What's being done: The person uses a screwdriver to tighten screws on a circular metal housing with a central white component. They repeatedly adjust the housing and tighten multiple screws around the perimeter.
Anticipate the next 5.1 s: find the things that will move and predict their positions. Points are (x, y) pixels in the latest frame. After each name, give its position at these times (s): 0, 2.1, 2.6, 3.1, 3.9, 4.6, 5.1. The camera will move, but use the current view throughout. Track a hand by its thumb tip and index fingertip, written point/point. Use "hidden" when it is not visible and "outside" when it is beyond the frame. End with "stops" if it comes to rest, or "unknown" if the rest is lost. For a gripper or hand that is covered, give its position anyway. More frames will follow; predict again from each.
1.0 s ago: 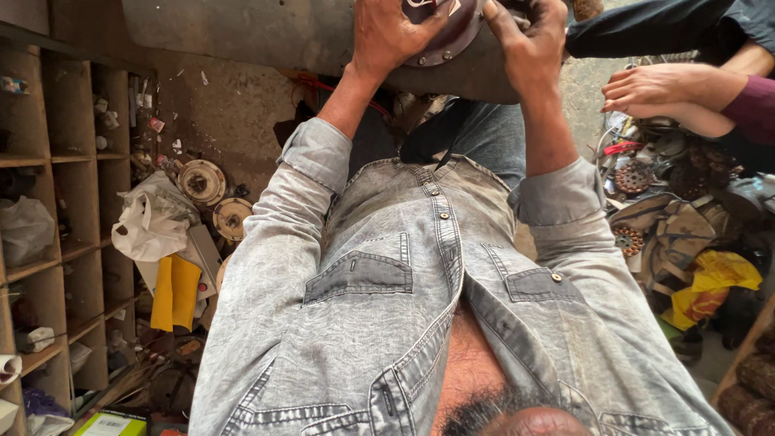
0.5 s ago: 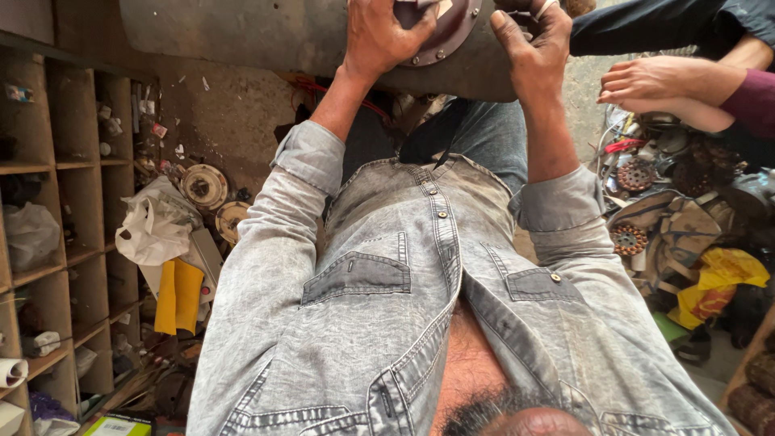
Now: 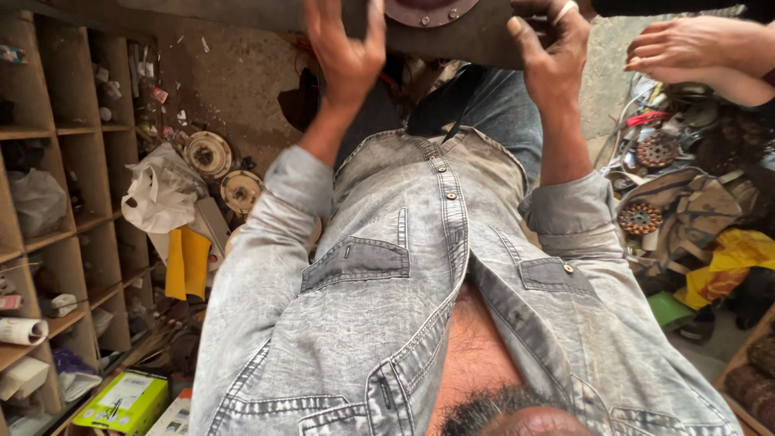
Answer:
maroon circular fan motor housing: hidden outside outside outside outside outside (488, 23)

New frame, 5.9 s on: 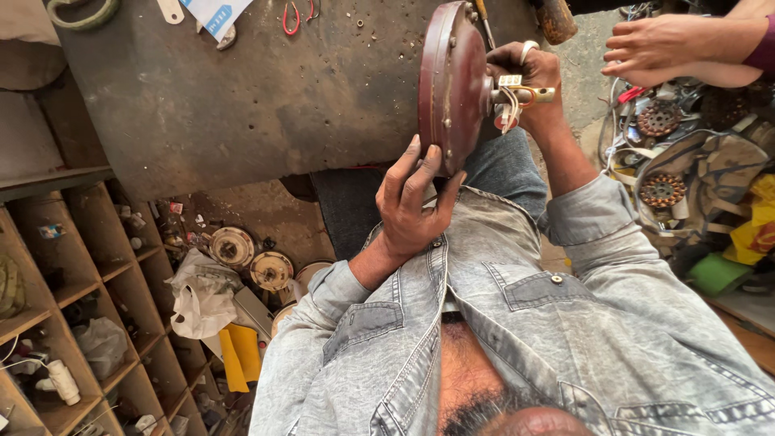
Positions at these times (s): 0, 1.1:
maroon circular fan motor housing: (454, 88) (393, 78)
left hand: (462, 176)/(436, 151) (351, 125)/(316, 87)
right hand: (486, 66)/(488, 61) (463, 69)/(464, 67)

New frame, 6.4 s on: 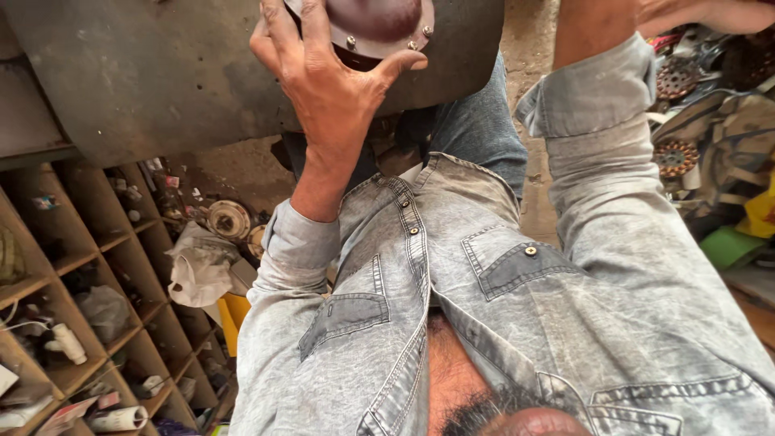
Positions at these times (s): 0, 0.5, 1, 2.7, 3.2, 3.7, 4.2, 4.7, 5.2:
maroon circular fan motor housing: (366, 15) (362, 2) outside outside outside outside outside outside (352, 1)
left hand: (422, 57)/outside (413, 49)/outside (430, 65)/outside (323, 24)/(315, 37) (323, 29)/(309, 25) (323, 29)/(307, 35) (317, 41)/(305, 44) (319, 55)/(302, 47) (316, 58)/(307, 54)

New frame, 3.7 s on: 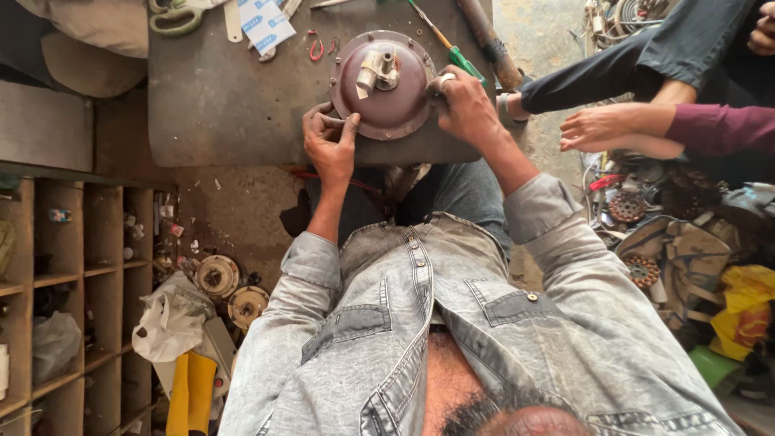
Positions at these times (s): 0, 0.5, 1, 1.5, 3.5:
maroon circular fan motor housing: (384, 85) (380, 91) (381, 96) (383, 100) (384, 101)
left hand: (356, 116)/(342, 118) (350, 122)/(340, 124) (350, 131)/(339, 123) (348, 132)/(341, 129) (331, 86)/(322, 84)
right hand: (431, 101)/(432, 89) (429, 108)/(427, 97) (428, 119)/(428, 104) (426, 124)/(427, 111) (452, 179)/(457, 172)

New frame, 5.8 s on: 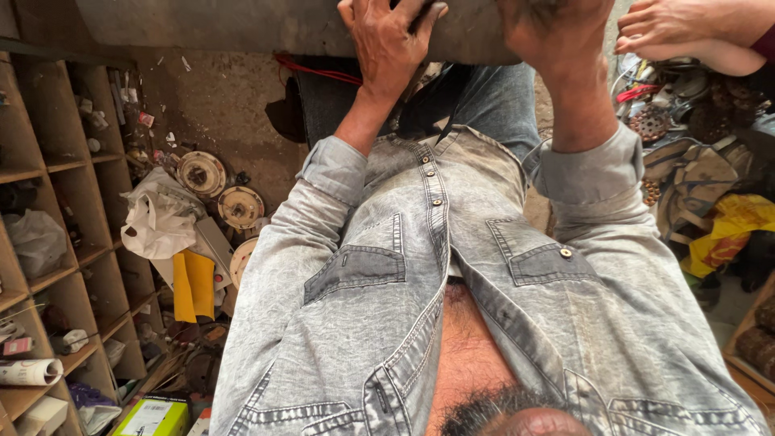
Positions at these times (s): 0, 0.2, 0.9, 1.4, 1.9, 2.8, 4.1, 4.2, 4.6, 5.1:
left hand: (445, 6)/outside (445, 14)/outside (422, 34)/(418, 23) (413, 50)/(411, 29) (411, 15)/outside (414, 4)/outside outside outside outside outside

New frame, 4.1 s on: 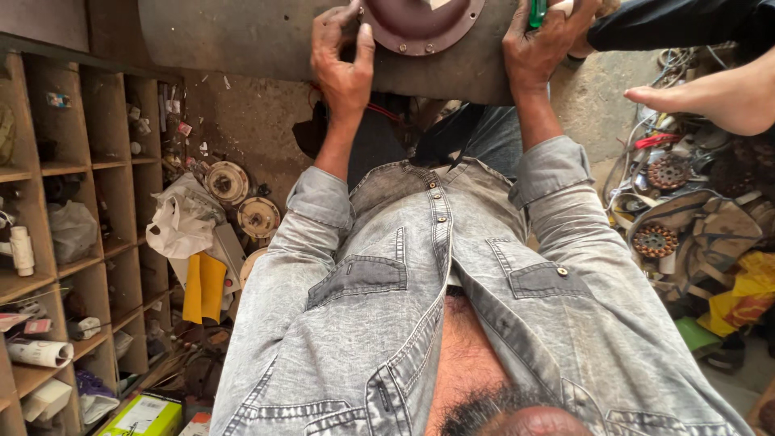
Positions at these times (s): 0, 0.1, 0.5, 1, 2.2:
maroon circular fan motor housing: (420, 10) (418, 9) outside outside (395, 3)
green-handled screwdriver with yellow shaft: (536, 11) (535, 12) outside outside (507, 25)
left hand: (362, 24)/(356, 12) (364, 20)/(355, 16) (368, 21)/(357, 14) (368, 24)/(356, 17) (352, 36)/(336, 16)
right hand: outside outside (518, 3)/outside (521, 11)/(530, 1) (499, 17)/(509, 9)

